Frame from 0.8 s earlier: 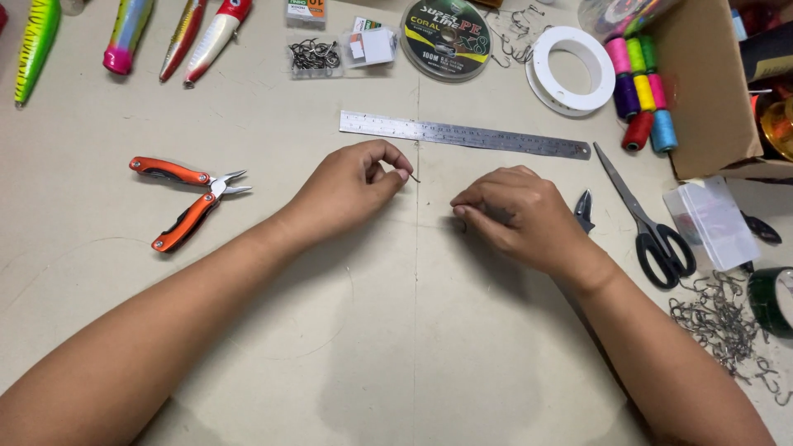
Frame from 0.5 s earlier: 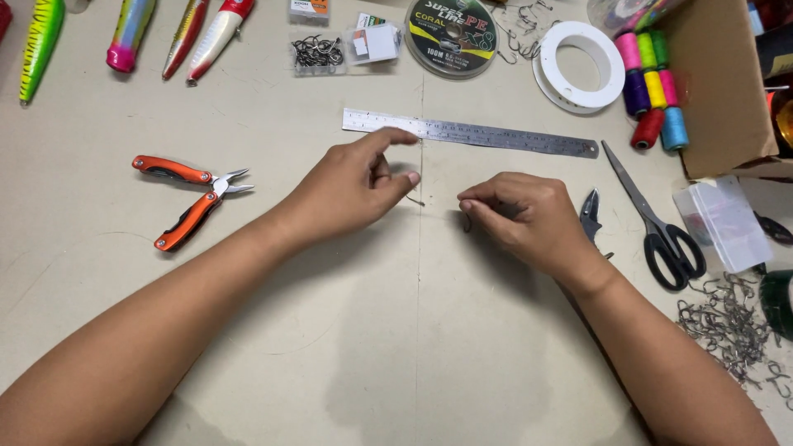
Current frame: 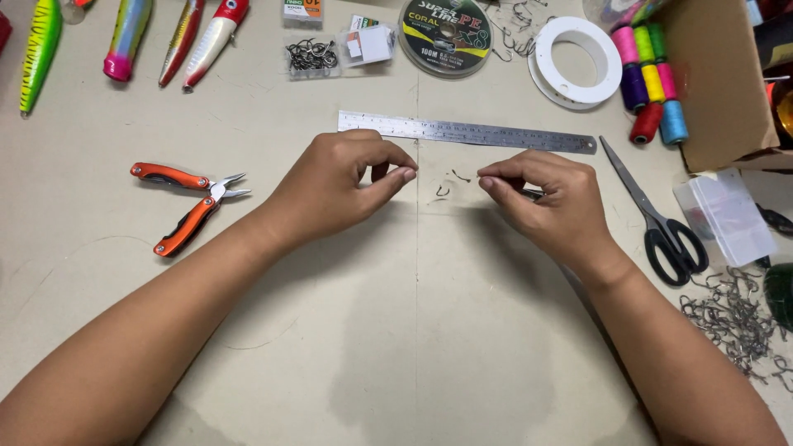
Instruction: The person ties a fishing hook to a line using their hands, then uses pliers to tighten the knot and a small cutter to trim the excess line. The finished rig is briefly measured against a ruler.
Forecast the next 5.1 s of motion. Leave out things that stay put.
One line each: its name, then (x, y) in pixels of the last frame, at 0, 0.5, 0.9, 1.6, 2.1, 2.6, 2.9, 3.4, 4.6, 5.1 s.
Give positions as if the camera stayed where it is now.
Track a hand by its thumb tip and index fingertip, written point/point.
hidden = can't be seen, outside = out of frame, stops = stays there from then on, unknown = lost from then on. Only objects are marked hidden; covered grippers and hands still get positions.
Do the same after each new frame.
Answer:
fishing line with two hooks: (449, 183) (459, 190) (467, 209) (448, 189) (434, 153) (430, 152) (430, 152) (431, 152) (443, 170) (461, 246)
left hand: (406, 170)/(413, 167) (398, 172)/(408, 167) (403, 188)/(411, 188) (377, 156)/(386, 149) (336, 116)/(342, 114) (324, 118)/(329, 121) (322, 118)/(328, 121) (323, 118)/(327, 121) (356, 128)/(361, 122) (478, 211)/(493, 213)
right hand: (486, 176)/(479, 173) (502, 183)/(502, 180) (501, 189)/(494, 178) (460, 168)/(454, 161) (448, 134)/(432, 126) (447, 132)/(429, 123) (444, 130)/(428, 123) (445, 132)/(428, 122) (477, 153)/(460, 143) (469, 245)/(454, 124)

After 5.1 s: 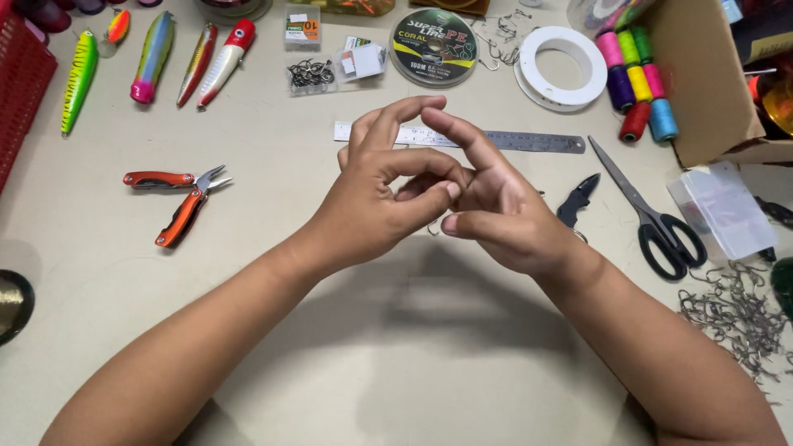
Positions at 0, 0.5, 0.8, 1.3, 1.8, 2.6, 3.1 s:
fishing line with two hooks: (437, 223) (430, 226) (431, 226) (433, 228) (436, 222) (421, 220) (433, 215)
left hand: (451, 191)/(464, 192) (415, 171)/(422, 171) (411, 169)/(416, 169) (412, 190)/(423, 166) (406, 187)/(418, 185) (392, 168)/(378, 191) (428, 186)/(433, 142)
right hand: (443, 221)/(428, 117) (438, 186)/(414, 173) (444, 170)/(428, 186) (436, 174)/(439, 193) (434, 183)/(438, 199) (425, 192)/(424, 177) (437, 179)/(435, 174)

